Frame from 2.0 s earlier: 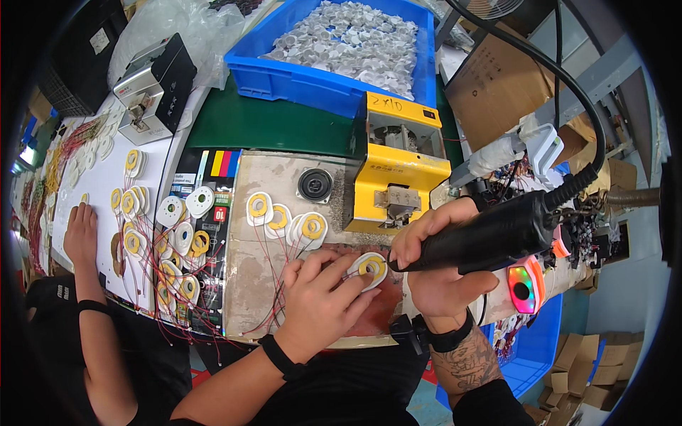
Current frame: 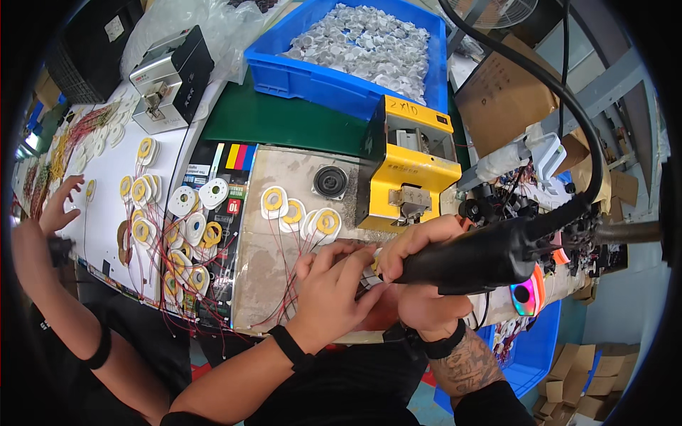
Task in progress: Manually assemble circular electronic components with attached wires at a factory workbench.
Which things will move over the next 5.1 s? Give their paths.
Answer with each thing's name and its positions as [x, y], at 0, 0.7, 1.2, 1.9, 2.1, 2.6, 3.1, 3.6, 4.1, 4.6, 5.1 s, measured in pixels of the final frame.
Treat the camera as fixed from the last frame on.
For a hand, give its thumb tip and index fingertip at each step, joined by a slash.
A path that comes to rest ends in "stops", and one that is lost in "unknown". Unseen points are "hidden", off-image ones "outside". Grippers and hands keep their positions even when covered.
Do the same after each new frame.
black electric screwdriver: [469, 259] [523, 199] [496, 190] [479, 241] [477, 252] [500, 188] [505, 188] [499, 205] [463, 254] [455, 268] [508, 294]
white and yellow wired disc: [375, 264] [303, 218] [288, 213] stops
white and yellow wired disc: hidden [374, 269] [376, 269] [376, 269] [377, 269] [377, 269] [376, 267] [377, 266] [373, 270] [372, 271] [328, 226]
left hand: [382, 288]/[370, 257] [315, 245]/[294, 230] [379, 291]/[376, 274] [375, 292]/[376, 276] [377, 289]/[376, 276] [375, 291]/[375, 280] [374, 288]/[375, 277] [377, 286]/[376, 268] [378, 289]/[369, 257] [376, 290]/[370, 261] [334, 255]/[314, 235]
right hand: [471, 313]/[416, 237] [559, 242]/[489, 179] [509, 225]/[457, 173] [493, 282]/[436, 228] [483, 296]/[433, 237] [527, 224]/[464, 172] [536, 231]/[470, 173] [537, 242]/[463, 193] [467, 307]/[413, 240] [461, 325]/[414, 252] [534, 338]/[490, 269]

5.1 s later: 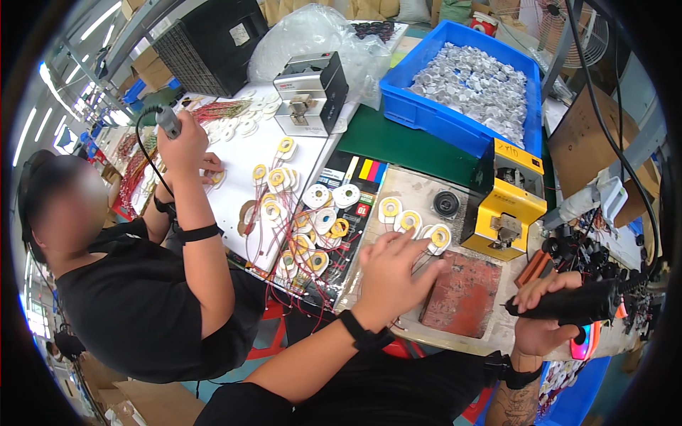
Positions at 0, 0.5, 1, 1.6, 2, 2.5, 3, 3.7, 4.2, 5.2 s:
black electric screwdriver: [565, 304] [570, 308] [568, 308] [569, 312] [574, 302] [568, 300] [566, 302] [584, 235] [564, 213] [564, 246]
white and yellow wired disc: [277, 178] [274, 181] [286, 175] [274, 178] [283, 175] [280, 176] [280, 175] [296, 184] [463, 288] [474, 279]
left hand: [438, 262]/[425, 243] [290, 183]/[271, 175] [297, 186]/[285, 177] [285, 187]/[271, 178] [295, 189]/[279, 175] [297, 186]/[280, 178] [289, 187]/[277, 175] [301, 197]/[287, 181] [450, 313]/[456, 294] [471, 300]/[474, 284]
right hand: [578, 340]/[554, 285] [579, 342]/[560, 288] [576, 340]/[557, 288] [561, 346]/[543, 291] [579, 330]/[561, 285] [575, 327]/[555, 282] [572, 328]/[553, 286] [603, 269]/[560, 218] [579, 237]/[540, 204] [584, 282]/[535, 237]

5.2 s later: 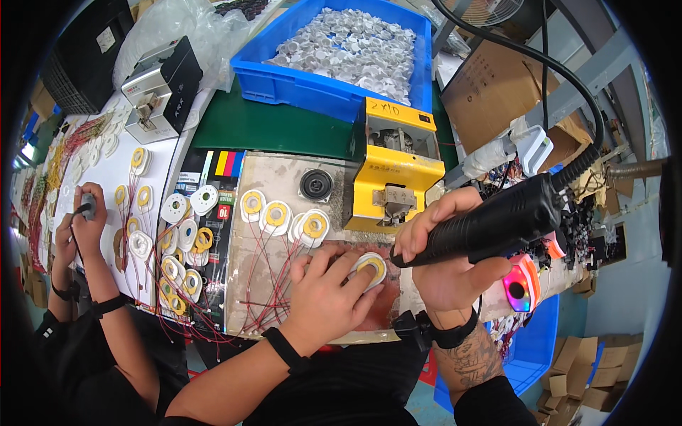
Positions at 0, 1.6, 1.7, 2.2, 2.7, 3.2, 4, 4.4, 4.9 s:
black electric screwdriver: [483, 225] [487, 202] [486, 211] [463, 261] [464, 257] [468, 259] [478, 279] [481, 284] [484, 281]
left hand: [374, 289]/[373, 272] [378, 288]/[369, 258] [377, 288]/[366, 257] [377, 294]/[363, 255] [378, 293]/[363, 260] [380, 292]/[365, 259] [371, 290]/[365, 265] stops
right hand: [521, 274]/[437, 213] [520, 232]/[443, 186] [526, 249]/[443, 196] [474, 329]/[409, 238] [482, 321]/[411, 238] [496, 316]/[420, 241] [512, 336]/[436, 258] [512, 348]/[439, 265] [512, 344]/[438, 257]

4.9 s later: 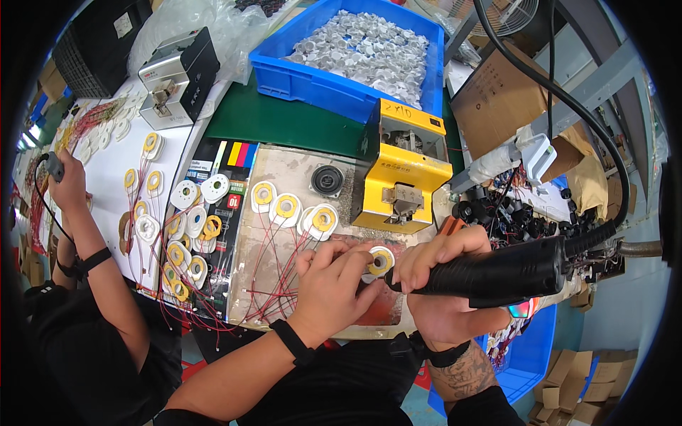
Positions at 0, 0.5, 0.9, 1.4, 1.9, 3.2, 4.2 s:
black electric screwdriver: [488, 273] [472, 249] [470, 249] [441, 246] [520, 209] [486, 195] [474, 227]
white and yellow wired disc: [378, 261] [375, 260] [375, 261] [369, 271] [306, 207] [295, 200] [295, 200]
left hand: [376, 283]/[371, 262] [381, 283]/[372, 254] [382, 285]/[372, 256] [381, 283]/[367, 257] [319, 227]/[298, 211] [377, 283]/[376, 271] [377, 282]/[376, 269]
right hand: [514, 333]/[444, 251] [500, 303]/[430, 234] [490, 303]/[423, 232] [438, 303]/[391, 231] [550, 250]/[489, 190] [517, 233]/[450, 183] [494, 270]/[435, 219]

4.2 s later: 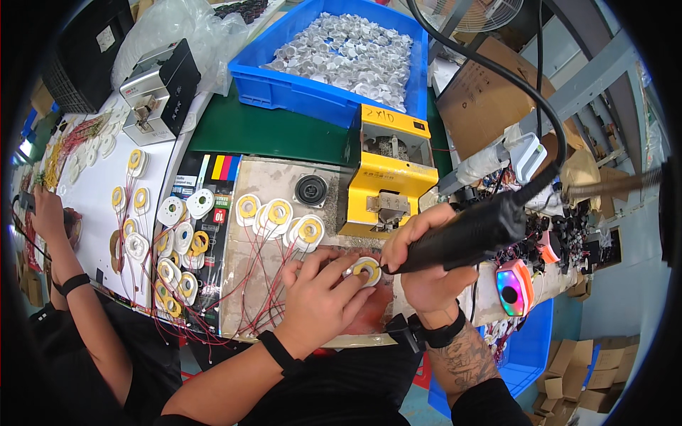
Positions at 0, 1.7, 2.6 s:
black electric screwdriver: [460, 237] [434, 267] [464, 192]
white and yellow wired disc: [365, 272] [357, 279] [294, 215]
left hand: [366, 291]/[365, 279] [366, 294]/[357, 263] [360, 287]/[352, 267]
right hand: [482, 284]/[421, 228] [426, 325]/[382, 249] [480, 229]/[426, 180]

